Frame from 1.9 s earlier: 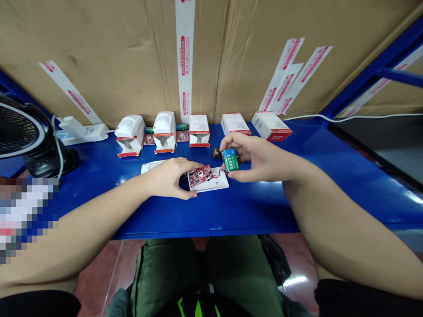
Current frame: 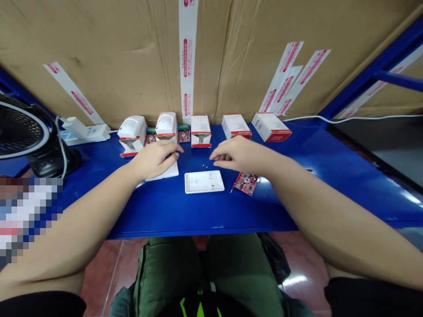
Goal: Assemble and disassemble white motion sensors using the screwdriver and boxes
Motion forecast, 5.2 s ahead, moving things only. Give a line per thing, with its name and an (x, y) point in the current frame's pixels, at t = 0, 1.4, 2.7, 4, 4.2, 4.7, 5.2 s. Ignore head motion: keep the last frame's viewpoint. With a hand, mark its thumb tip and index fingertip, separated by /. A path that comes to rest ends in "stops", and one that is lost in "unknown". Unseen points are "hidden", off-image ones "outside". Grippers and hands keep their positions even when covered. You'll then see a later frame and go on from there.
white sensor back plate: (204, 182) (204, 182) (203, 173) (204, 175) (204, 176) (205, 176) (203, 163)
white motion sensor front housing: (165, 171) (166, 169) (195, 165) (197, 168) (197, 168) (197, 168) (193, 161)
left hand: (176, 154)/(182, 155) (176, 167)/(182, 159) (190, 177)/(198, 154) (198, 183)/(205, 157) (198, 185)/(205, 158) (197, 185)/(206, 158) (192, 174)/(199, 151)
right hand: (217, 162)/(209, 163) (196, 182)/(197, 190) (202, 179)/(198, 150) (199, 182)/(194, 151) (198, 184)/(195, 152) (196, 185)/(195, 153) (202, 166)/(198, 151)

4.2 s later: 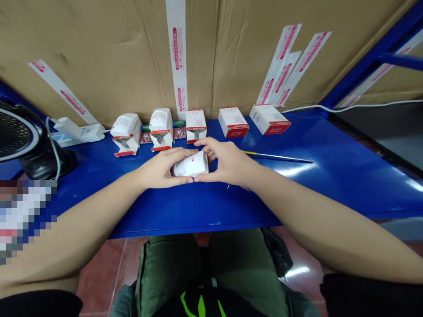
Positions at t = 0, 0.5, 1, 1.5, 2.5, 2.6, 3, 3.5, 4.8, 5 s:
white sensor back plate: (200, 173) (200, 173) (198, 159) (199, 161) hidden hidden hidden hidden hidden hidden
white motion sensor front housing: (190, 165) (189, 164) (185, 158) (186, 160) (193, 158) (193, 158) (193, 154) (197, 140) (194, 115) (194, 115)
black and yellow screwdriver: (255, 154) (255, 154) (255, 154) (255, 154) (255, 154) (255, 154) (255, 154) (255, 154) (247, 151) (262, 149)
left hand: (193, 182)/(200, 154) (192, 183)/(200, 154) (187, 171)/(192, 147) (190, 176)/(195, 149) (186, 164)/(190, 150) (187, 164)/(190, 151) (191, 165)/(190, 146) (188, 159)/(188, 142) (187, 174)/(190, 168) (186, 173)/(190, 168)
right hand: (193, 181)/(189, 148) (191, 183)/(190, 150) (195, 163)/(192, 147) (194, 163)/(195, 151) (200, 160)/(201, 148) (201, 159)/(200, 147) (200, 154)/(201, 138) (197, 161)/(192, 126) (210, 156)/(208, 154) (225, 153)/(222, 154)

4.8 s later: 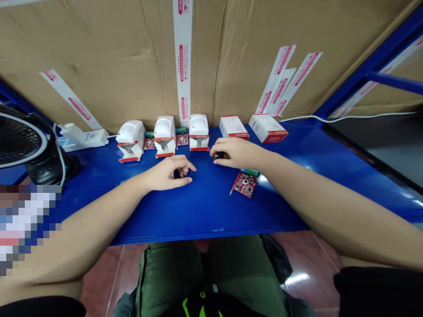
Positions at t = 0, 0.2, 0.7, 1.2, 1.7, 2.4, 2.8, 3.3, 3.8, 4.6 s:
red circuit board with wired green battery: (245, 183) (245, 183) (245, 183) (223, 184) (223, 169) (217, 145) (214, 136) stops
black and yellow screwdriver: (251, 160) (264, 159) (286, 169) stops
white and red product box: (234, 128) (234, 128) (234, 128) (234, 128) (234, 128) (234, 128) (234, 128) (231, 131) (210, 151) (194, 169)
left hand: (191, 180)/(194, 174) (190, 180)/(195, 174) (190, 181)/(195, 175) (191, 181)/(195, 176) (191, 181)/(195, 176) (190, 180)/(195, 177) (189, 180)/(194, 177) (188, 180)/(194, 177) (166, 147)/(167, 140) (190, 187)/(198, 153)
right hand: (213, 163)/(211, 161) (227, 160)/(224, 161) (236, 202)/(238, 182) (223, 195)/(214, 187) (222, 179)/(213, 164) (218, 152)/(210, 134) (213, 144)/(209, 128) (224, 138)/(228, 123) (220, 165)/(214, 150) (201, 183)/(213, 173)

